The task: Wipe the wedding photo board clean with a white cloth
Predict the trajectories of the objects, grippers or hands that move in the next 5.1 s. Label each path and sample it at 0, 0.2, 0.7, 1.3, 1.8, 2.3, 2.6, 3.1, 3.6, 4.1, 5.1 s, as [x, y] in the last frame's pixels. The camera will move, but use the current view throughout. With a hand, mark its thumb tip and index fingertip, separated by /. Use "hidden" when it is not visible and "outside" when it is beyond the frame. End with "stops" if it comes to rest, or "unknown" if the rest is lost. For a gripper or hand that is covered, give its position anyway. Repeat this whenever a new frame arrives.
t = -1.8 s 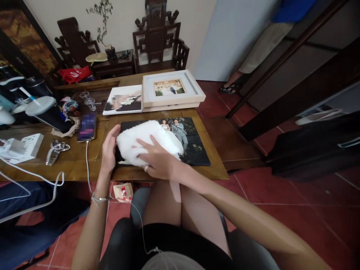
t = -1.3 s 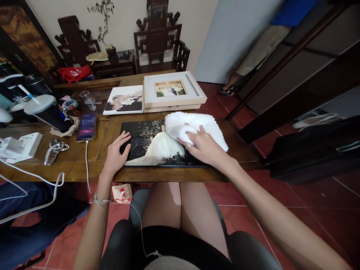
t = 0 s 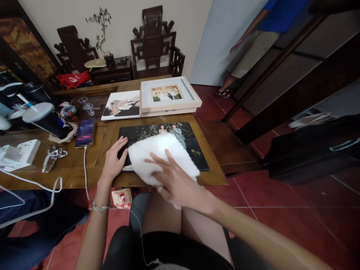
white fluffy cloth: [162, 158] [187, 158] [192, 147] [168, 132] [163, 135] [159, 146] [198, 137] [166, 162] [153, 132] [201, 144] [195, 163]
right hand: [159, 184]/[149, 182] [190, 182]/[186, 187] [185, 168]/[178, 168] [153, 140]/[150, 134] [155, 147]/[148, 147] [157, 169]/[151, 172] [186, 146]/[184, 151] [170, 187]/[164, 191] [141, 140]/[137, 140] [193, 162]/[188, 164] [195, 187]/[193, 196]

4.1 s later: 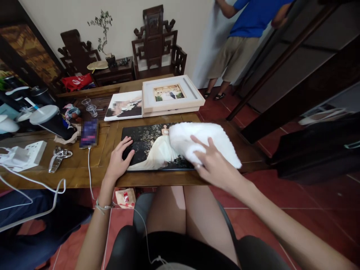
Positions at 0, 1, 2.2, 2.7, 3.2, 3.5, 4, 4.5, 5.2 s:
white fluffy cloth: [204, 143] [198, 162] [183, 125] [170, 136] [171, 173] [158, 130] [171, 170] [151, 146] [148, 129]
left hand: [133, 150]/[135, 141] [134, 150]/[134, 140] [134, 150]/[133, 139] [134, 150]/[134, 140] [131, 149]/[134, 140] [132, 149]/[134, 140] [132, 150]/[134, 140] [118, 144]/[122, 133] [133, 150]/[135, 142]
right hand: [196, 162]/[191, 164] [198, 187]/[196, 196] [172, 137]/[170, 138] [163, 145]/[158, 144] [160, 202]/[154, 196] [148, 139]/[144, 136] [167, 197]/[153, 193] [144, 162]/[136, 157] [130, 129]/[130, 130]

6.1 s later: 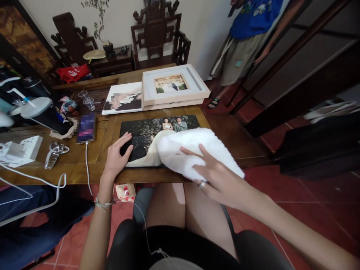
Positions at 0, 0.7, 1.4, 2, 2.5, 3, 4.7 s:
white fluffy cloth: [197, 153] [192, 164] [197, 151] [194, 121] [185, 136] [159, 159] hidden
large wedding photo board: [165, 142] [166, 141] [165, 143] [166, 143] [165, 143] [169, 141] [168, 150]
left hand: [133, 145]/[134, 137] [132, 146]/[134, 137] [133, 146]/[134, 137] [132, 145]/[134, 136] [133, 146]/[134, 136] [120, 139]/[124, 131] [125, 147]/[128, 150]
right hand: [197, 177]/[191, 183] [190, 191]/[182, 194] [188, 169]/[181, 173] [182, 132]/[180, 136] [181, 148]/[183, 155] [163, 190]/[151, 189] unknown

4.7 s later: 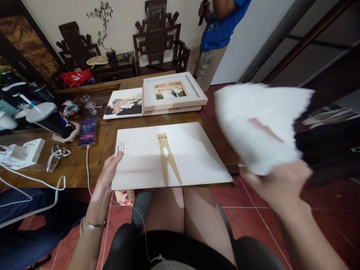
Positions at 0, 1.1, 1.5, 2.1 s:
white fluffy cloth: hidden [192, 132] [209, 171] [194, 145]
left hand: [125, 151]/[128, 154] [133, 157]/[133, 143] stops

